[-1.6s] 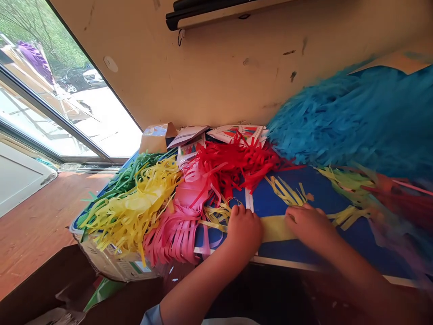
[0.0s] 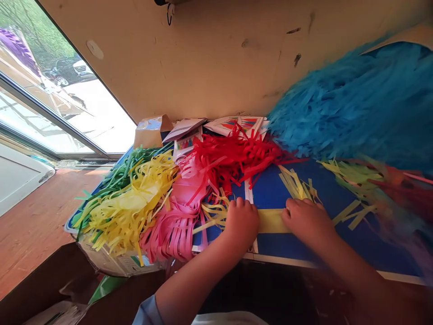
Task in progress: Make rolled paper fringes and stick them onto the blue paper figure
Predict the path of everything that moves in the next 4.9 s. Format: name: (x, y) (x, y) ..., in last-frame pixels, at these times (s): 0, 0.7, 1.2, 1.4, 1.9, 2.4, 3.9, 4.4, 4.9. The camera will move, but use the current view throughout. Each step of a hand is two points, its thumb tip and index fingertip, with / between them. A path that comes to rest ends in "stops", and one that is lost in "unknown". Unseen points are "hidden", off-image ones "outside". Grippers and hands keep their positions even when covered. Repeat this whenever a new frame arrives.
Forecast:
yellow fringed paper strip: (271, 221) (266, 220) (269, 221) (271, 222) (260, 221) (272, 221) (273, 220) (268, 219) (276, 228)
left hand: (252, 213)/(250, 213) (297, 251)/(284, 213) (272, 252)/(256, 210) (273, 257)/(255, 212) (272, 255)/(254, 211) (271, 252)/(256, 210) (270, 254)/(260, 213) (269, 247)/(256, 212) (267, 236)/(265, 234)
right hand: (289, 208)/(289, 213) (289, 205)/(289, 201) (289, 205)/(288, 201) (296, 208)/(294, 202) (265, 244)/(267, 210) (305, 223)/(325, 204) (322, 225)/(338, 212) (288, 230)/(277, 229) (291, 240)/(284, 243)

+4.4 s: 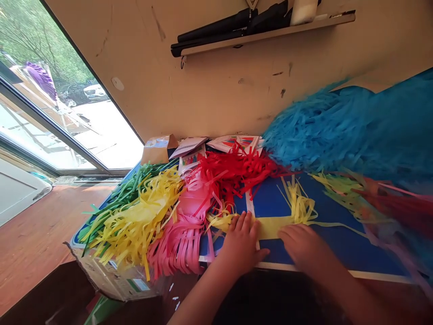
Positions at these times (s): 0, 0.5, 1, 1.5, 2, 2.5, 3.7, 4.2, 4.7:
yellow fringed paper strip: (269, 227) (278, 235) (276, 242) (279, 241) (275, 240) stops
left hand: (272, 254)/(258, 222) (270, 244)/(268, 243) (271, 254)/(266, 251) (270, 244)/(266, 247) (259, 233)/(255, 237) (257, 235)/(255, 240) (258, 230)/(256, 232) stops
right hand: (288, 237)/(278, 237) (292, 246)/(285, 250) (293, 249)/(283, 250) (289, 243)/(292, 252) (294, 236)/(297, 245) stops

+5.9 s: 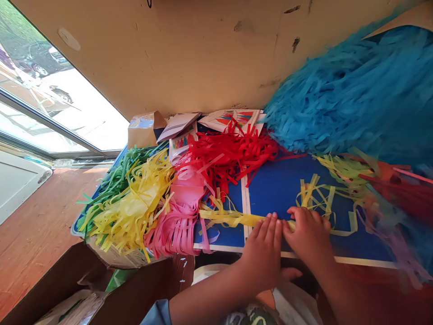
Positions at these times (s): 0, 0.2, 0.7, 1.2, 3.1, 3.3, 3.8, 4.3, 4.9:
left hand: (303, 274)/(280, 222) (280, 262)/(258, 215) (256, 237)/(253, 213) (260, 250)/(252, 212) (269, 254)/(252, 213) (269, 256)/(255, 214) (264, 234)/(258, 228) (244, 232)/(247, 228) (263, 231)/(260, 231)
right hand: (289, 219)/(289, 212) (287, 218)/(288, 213) (248, 255)/(251, 226) (265, 249)/(280, 218) (305, 240)/(308, 228) (276, 234)/(269, 228) (280, 230)/(273, 228) (286, 224)/(285, 228) (275, 227)/(274, 230)

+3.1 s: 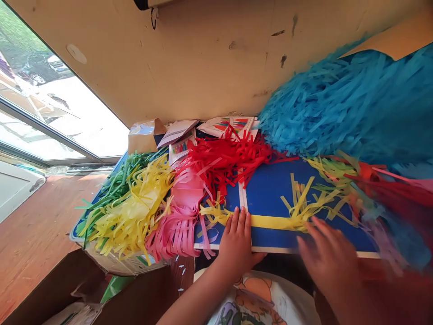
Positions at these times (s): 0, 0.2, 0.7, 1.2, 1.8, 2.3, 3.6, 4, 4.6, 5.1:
yellow fringed paper strip: (264, 221) (260, 222) (265, 223) (262, 224) (265, 223) (263, 222) (257, 221) (259, 220) (259, 219) (254, 217)
left hand: (267, 252)/(250, 213) (266, 254)/(252, 214) (261, 233)/(256, 227) (243, 231)/(245, 227) (261, 230)/(258, 230) (248, 222)/(245, 222) (232, 213)/(233, 213) (280, 257)/(266, 220) (257, 245)/(241, 211) (254, 242)/(241, 211)
right hand: (298, 236)/(301, 225) (273, 231)/(266, 226) (276, 227)/(269, 227) (281, 222)/(281, 226) (271, 225)/(270, 229) (279, 222)/(279, 224) (282, 216)/(280, 212) (280, 215)/(280, 211) (283, 214)/(279, 210) (249, 248)/(255, 216)

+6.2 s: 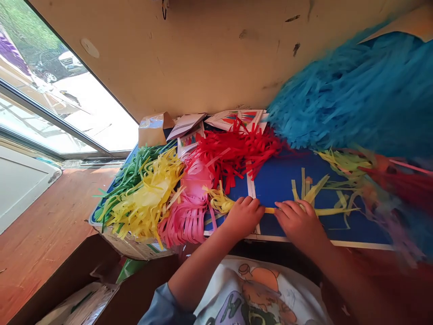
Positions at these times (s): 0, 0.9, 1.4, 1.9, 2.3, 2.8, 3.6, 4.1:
yellow fringed paper strip: (269, 210) (263, 206) (266, 207) (264, 206) (267, 205) (271, 206) (264, 205) (262, 204)
left hand: (260, 214)/(260, 212) (246, 206)/(245, 206) (240, 205)/(239, 206) (238, 201)/(236, 204) (273, 217)/(277, 203) (269, 225)/(265, 203) (257, 224)/(253, 200) (256, 225)/(252, 200)
right hand: (278, 212)/(275, 212) (277, 205)/(279, 209) (291, 205)/(292, 211) (290, 204)/(291, 212) (289, 203)/(288, 208) (288, 203)/(289, 209) (270, 204)/(274, 186) (261, 228)/(269, 203)

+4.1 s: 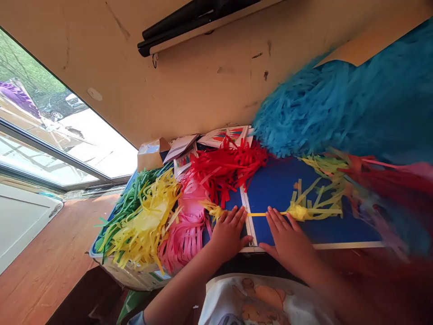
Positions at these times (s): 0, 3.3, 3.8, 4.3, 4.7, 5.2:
yellow fringed paper strip: (258, 215) (269, 247) (259, 253) (249, 249) (249, 268) (260, 250)
left hand: (254, 237)/(248, 212) (269, 265)/(273, 277) (255, 249)/(263, 252) (253, 238)/(255, 244) (258, 230)/(256, 231) (262, 230)/(265, 233)

